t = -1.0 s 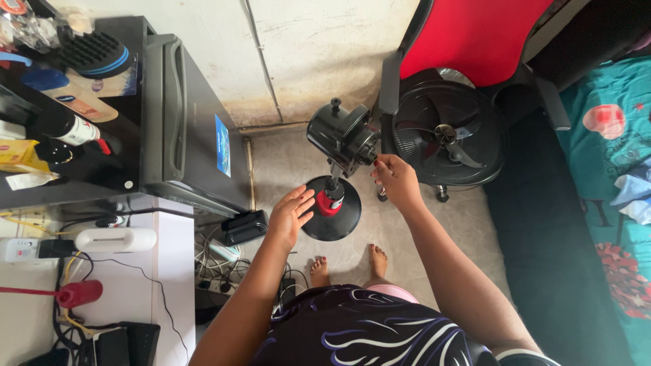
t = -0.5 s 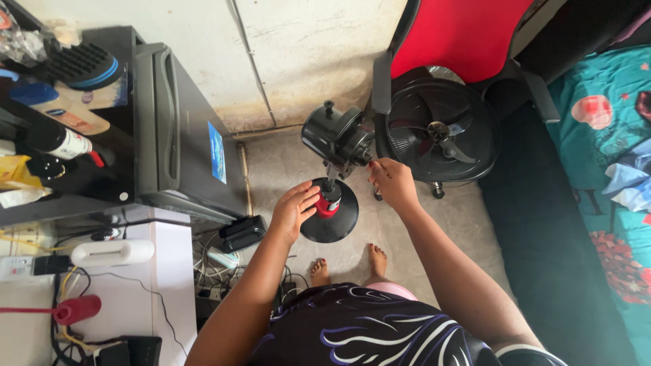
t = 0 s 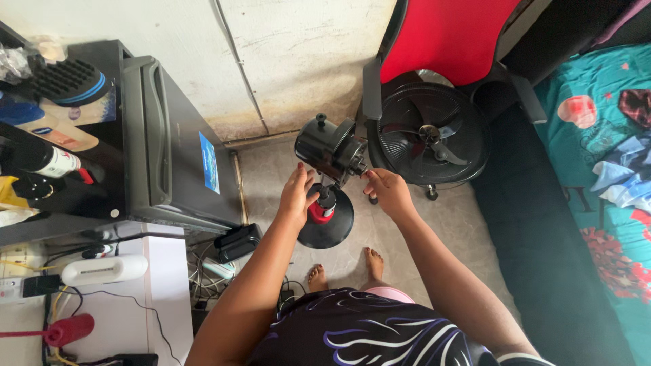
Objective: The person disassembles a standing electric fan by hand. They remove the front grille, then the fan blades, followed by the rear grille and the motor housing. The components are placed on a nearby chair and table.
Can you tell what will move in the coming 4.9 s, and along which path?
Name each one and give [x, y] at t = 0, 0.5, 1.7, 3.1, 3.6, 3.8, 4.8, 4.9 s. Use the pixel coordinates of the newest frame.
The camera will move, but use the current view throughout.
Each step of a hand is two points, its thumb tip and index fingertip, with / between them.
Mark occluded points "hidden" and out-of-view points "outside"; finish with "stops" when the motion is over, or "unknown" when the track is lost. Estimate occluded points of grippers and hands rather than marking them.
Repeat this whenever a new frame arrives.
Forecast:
black pedestal fan stand with motor head: [329, 156] [327, 158] [333, 152] [327, 177] [391, 220] [410, 235] [556, 348] [563, 345]
left hand: [301, 167]/[305, 166] [314, 162]/[307, 159] [318, 194]/[312, 183] [349, 192]/[337, 177] [383, 229]/[382, 213] [407, 248]/[412, 240] [517, 333]/[523, 330] [527, 333]/[543, 332]
right hand: [370, 173]/[363, 180] [356, 150]/[362, 128] [343, 173]/[367, 125] [418, 201]/[413, 198] [411, 240]/[408, 234] [422, 260]/[422, 248] [520, 339]/[528, 335] [524, 338]/[528, 334]

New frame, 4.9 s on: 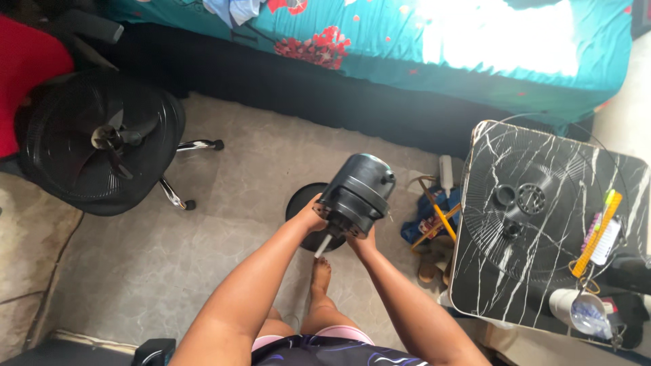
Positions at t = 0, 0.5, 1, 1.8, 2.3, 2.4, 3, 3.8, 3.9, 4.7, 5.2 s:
black pedestal fan stand with motor head: [353, 199] [333, 189] [335, 163] [340, 167] [347, 167] [348, 168] [342, 166] [347, 172] stops
left hand: [335, 219]/[341, 202] [286, 233]/[286, 209] [300, 198]/[293, 174] [354, 205]/[335, 162] [359, 206]/[341, 163] [361, 205]/[343, 163] [364, 206]/[343, 164] [363, 209]/[344, 169] [363, 210]/[343, 169] [365, 208]/[348, 168] [367, 212]/[349, 171]
right hand: [343, 219]/[342, 210] [334, 219]/[340, 209] [346, 207]/[346, 196] [351, 205]/[346, 201] [342, 200]/[345, 197] [342, 200]/[348, 197] [337, 214]/[336, 219] [339, 205]/[346, 198] [341, 202]/[345, 191] [347, 191]/[338, 205] [351, 193]/[338, 206]

